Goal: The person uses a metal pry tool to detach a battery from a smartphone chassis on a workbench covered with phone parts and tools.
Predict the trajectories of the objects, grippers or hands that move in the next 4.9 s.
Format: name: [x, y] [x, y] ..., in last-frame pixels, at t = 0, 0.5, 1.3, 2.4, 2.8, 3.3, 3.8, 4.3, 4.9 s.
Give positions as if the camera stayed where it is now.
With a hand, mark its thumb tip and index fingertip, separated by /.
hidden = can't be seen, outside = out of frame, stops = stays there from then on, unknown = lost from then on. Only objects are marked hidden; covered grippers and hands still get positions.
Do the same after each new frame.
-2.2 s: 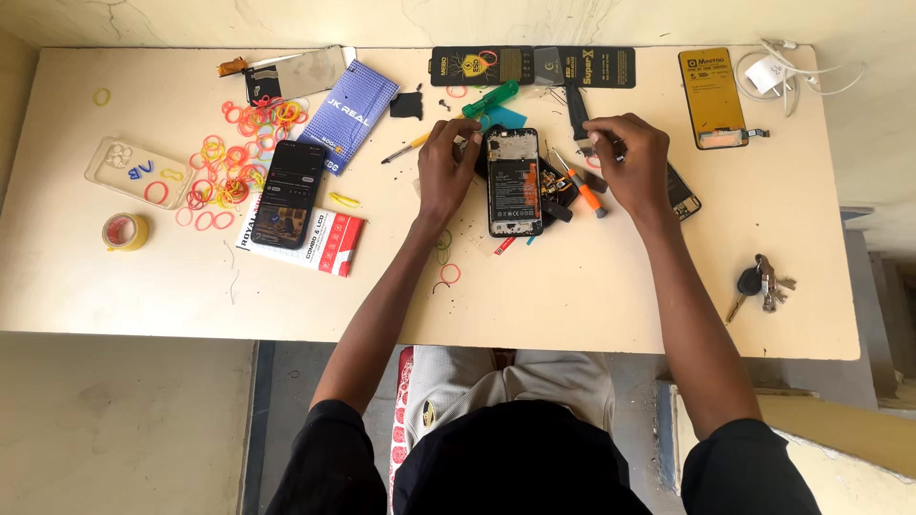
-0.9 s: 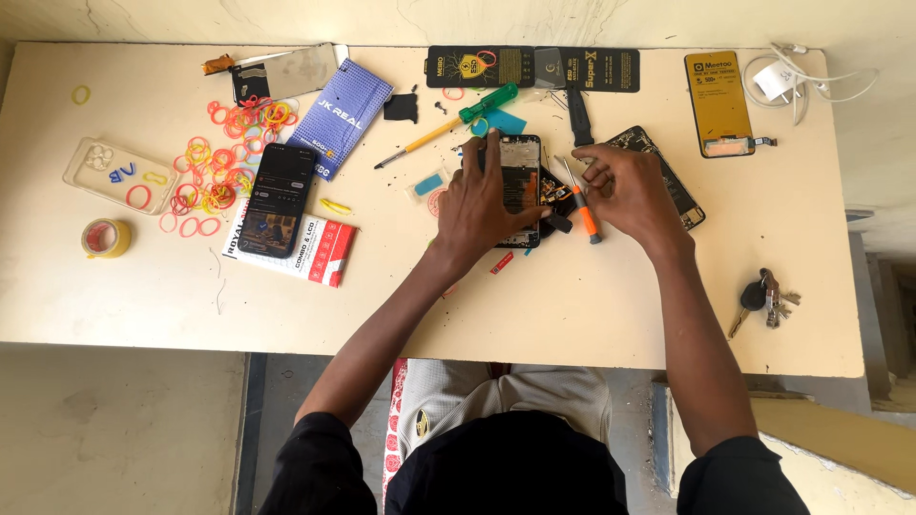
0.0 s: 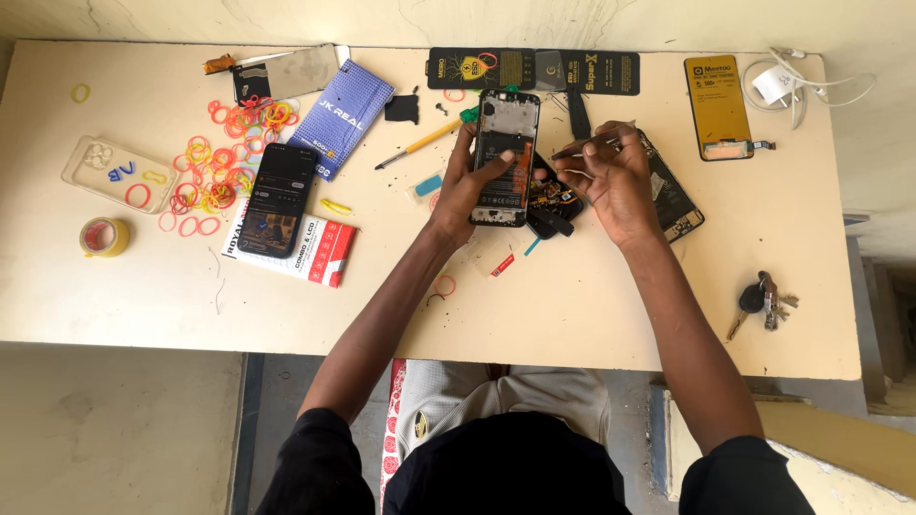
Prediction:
smartphone chassis: [504, 159] [513, 166] stops
black phone battery with orange tab: [504, 169] [516, 178] [526, 179] stops
flat metal pry tool: [584, 146] [598, 149] [589, 151] [576, 165] [584, 165] [593, 161] [586, 166] [591, 166] [585, 162]
left hand: [509, 160]/[493, 132] [472, 134]/[541, 135] [478, 146]/[523, 144] [482, 159]/[532, 147] [485, 158]/[531, 149] [476, 146]/[541, 147] [475, 145]/[539, 150] [467, 142]/[528, 131] [475, 147]/[523, 144]
right hand: [587, 148]/[599, 134] [567, 152]/[576, 140] [558, 154]/[573, 135] [553, 150]/[554, 137] [553, 153]/[554, 143] [559, 155]/[559, 147] [553, 163]/[553, 153] [558, 156]/[562, 145] [553, 152]/[560, 143]

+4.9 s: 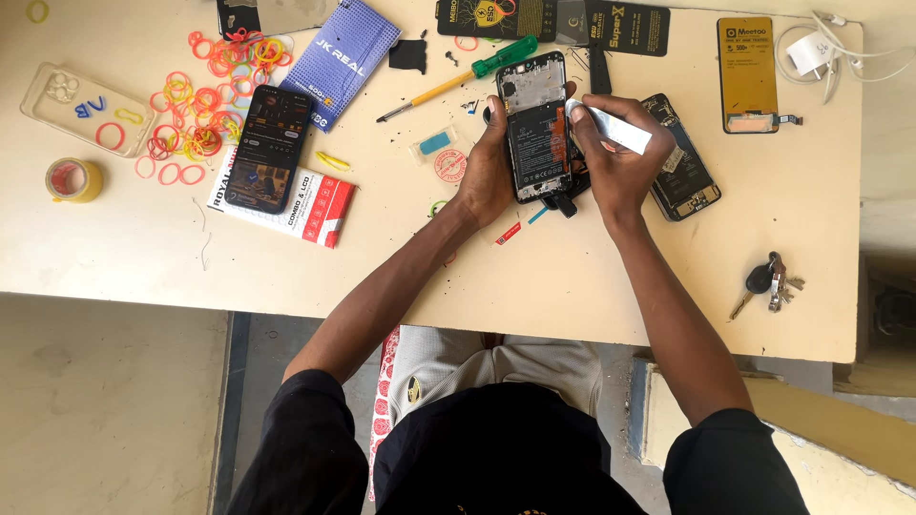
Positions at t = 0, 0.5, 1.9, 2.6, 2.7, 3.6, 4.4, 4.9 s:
black phone battery with orange tab: [540, 142] [536, 139] [527, 149] [524, 152] [524, 153] [526, 142] stops
flat metal pry tool: [611, 126] [590, 135] [602, 139] [595, 143] [596, 144] [603, 140] [600, 149] [592, 153]
right hand: [578, 112]/[585, 102] [562, 119]/[565, 108] [564, 141]/[564, 130] [565, 143]/[569, 137] [564, 143]/[570, 137] [566, 137]/[580, 133] [567, 128]/[582, 129] [562, 133]/[571, 136]

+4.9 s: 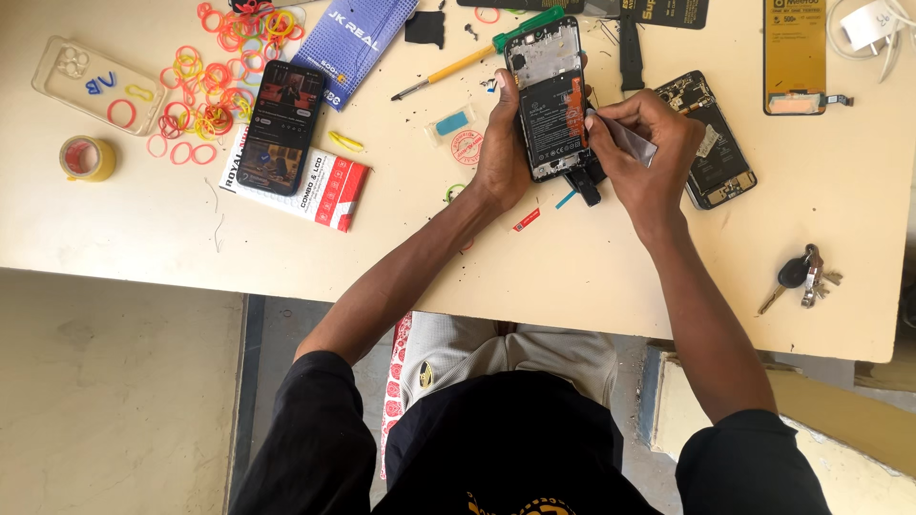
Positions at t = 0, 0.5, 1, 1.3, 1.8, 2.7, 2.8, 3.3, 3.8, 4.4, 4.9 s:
flat metal pry tool: [624, 137] [619, 138] [624, 135] [634, 133] [631, 134] [650, 123] [651, 122] [631, 124] [628, 137] stops
left hand: [499, 80]/[560, 77] [501, 77]/[561, 74] [493, 74]/[568, 60] [501, 80]/[572, 72] [513, 85]/[574, 84] [504, 81]/[563, 77] [507, 83]/[564, 78] [495, 80]/[555, 80] [491, 77]/[557, 73] [493, 76]/[565, 76] [492, 76]/[568, 76]
right hand: [592, 115]/[601, 118] [589, 119]/[597, 117] [591, 108]/[602, 108] [598, 101]/[612, 104] [601, 102]/[611, 106] [605, 97]/[624, 94] [608, 94]/[624, 93] [588, 108]/[599, 111] [588, 132]/[597, 131] [588, 144]/[593, 135] [585, 146]/[592, 139]

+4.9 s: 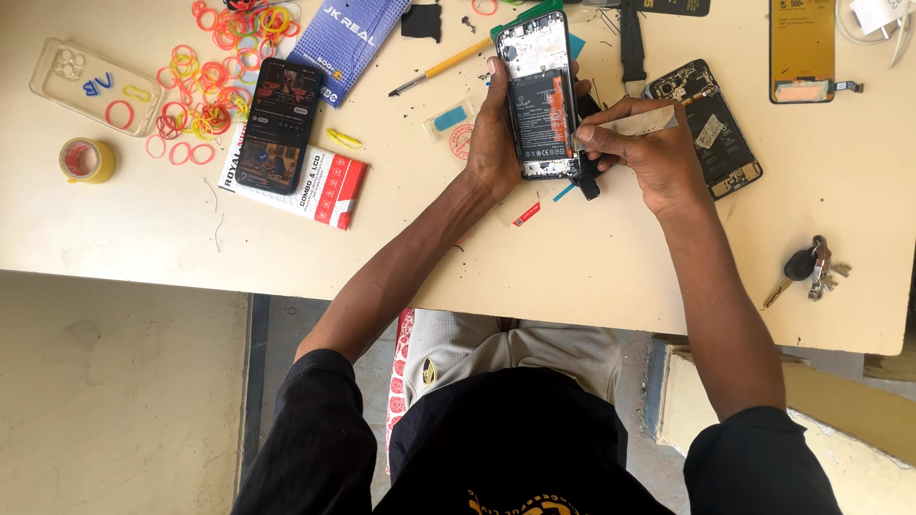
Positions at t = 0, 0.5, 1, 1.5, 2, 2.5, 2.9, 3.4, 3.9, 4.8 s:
black phone battery with orange tab: [542, 114] [545, 114] [554, 120] [548, 123] [545, 124] [542, 126] [540, 126] [553, 121] [542, 127] [549, 140]
flat metal pry tool: [628, 126] [636, 121] [637, 113] [624, 115] [619, 115] [614, 119] [610, 119] [630, 116] [613, 122] [616, 126]
left hand: [489, 64]/[567, 62] [490, 67]/[562, 64] [501, 68]/[580, 78] [500, 63]/[584, 82] [507, 58]/[588, 78] [508, 57]/[583, 76] [509, 58]/[581, 75] [504, 62]/[585, 78] [508, 61]/[582, 84] [571, 103]/[550, 62]
right hand: [586, 135]/[592, 128] [587, 131]/[599, 124] [603, 117]/[601, 101] [595, 111]/[599, 107] [590, 112]/[598, 106] [582, 117]/[600, 115] [580, 119]/[600, 117] [588, 111]/[601, 113] [578, 119]/[592, 119] [571, 128]/[584, 124]

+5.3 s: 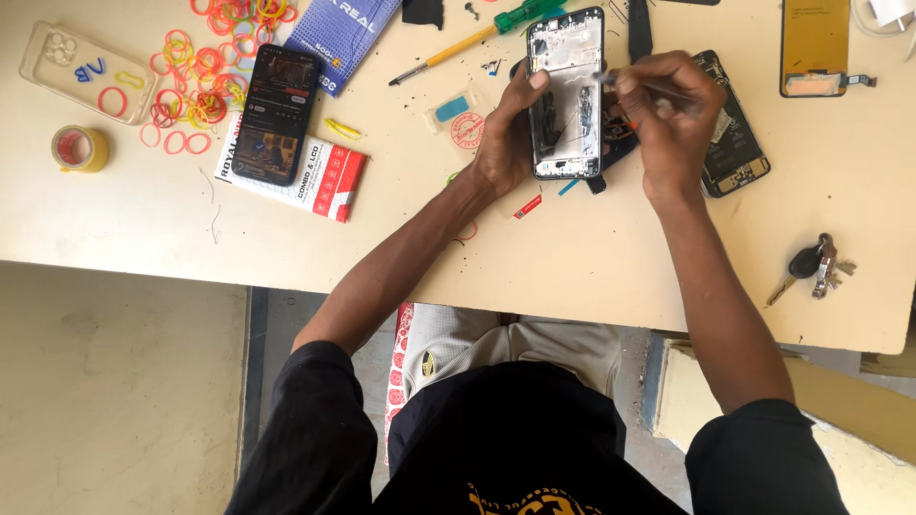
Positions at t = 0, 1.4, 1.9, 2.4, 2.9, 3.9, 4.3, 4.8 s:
smartphone chassis: [565, 94] [535, 77] [531, 78] [534, 104] stops
black phone battery with orange tab: [617, 124] [623, 79] [756, 49] [652, 83] [601, 92] [602, 91] [607, 94] [592, 83]
flat metal pry tool: [651, 89] hidden [626, 126] stops
left hand: [540, 78]/[568, 48] [475, 43]/[558, 22] [536, 57]/[505, 13] [530, 78]/[506, 26] [580, 90]/[574, 79] [581, 108]/[584, 87] [579, 116]/[588, 92] [564, 101]/[571, 78]
right hand: [617, 74]/[627, 74] [620, 102]/[617, 117] [740, 70]/[692, 36] [725, 42]/[593, 74] [639, 70]/[601, 78] [604, 88]/[613, 79] [617, 76]/[624, 67] [581, 104]/[603, 105]

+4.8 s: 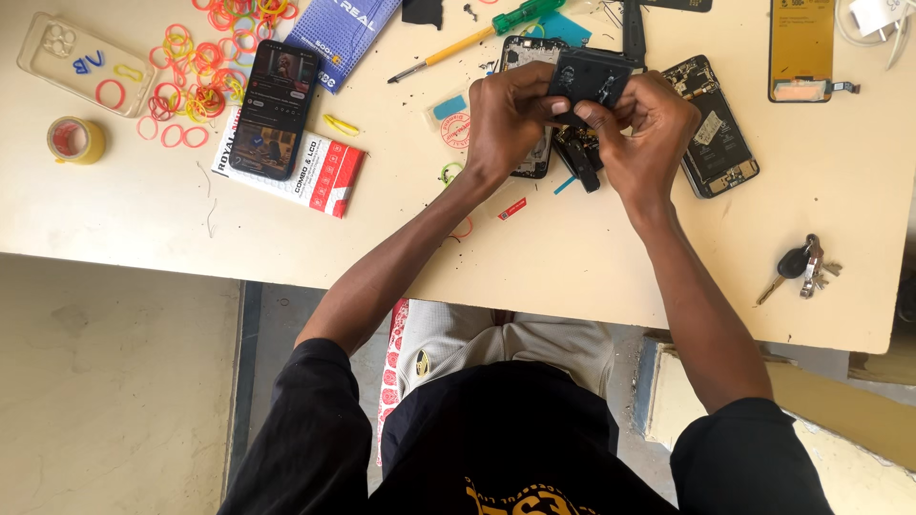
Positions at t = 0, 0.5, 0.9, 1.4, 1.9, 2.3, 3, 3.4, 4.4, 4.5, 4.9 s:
black phone battery with orange tab: [590, 83] [597, 77] [600, 56] [579, 66] [580, 99] [570, 122] [568, 117] [568, 111] [566, 110] [563, 115] [560, 108]
left hand: [562, 100]/[569, 78] [575, 116]/[576, 88] [568, 82]/[584, 68] [575, 92]/[545, 60] [582, 106]/[555, 99] [586, 100]/[541, 112] [580, 98]/[544, 110] [578, 91]/[540, 106] [586, 97]/[576, 90] [584, 95]/[574, 87] [581, 103]/[574, 60]
right hand: [578, 104]/[600, 105] [582, 106]/[605, 98] [621, 70]/[618, 51] [617, 77]/[617, 47] [632, 70]/[622, 68] [603, 91]/[607, 72] [599, 95]/[604, 70] [611, 87]/[614, 64] [597, 105]/[608, 107] [595, 108]/[604, 109] [607, 95]/[610, 96]

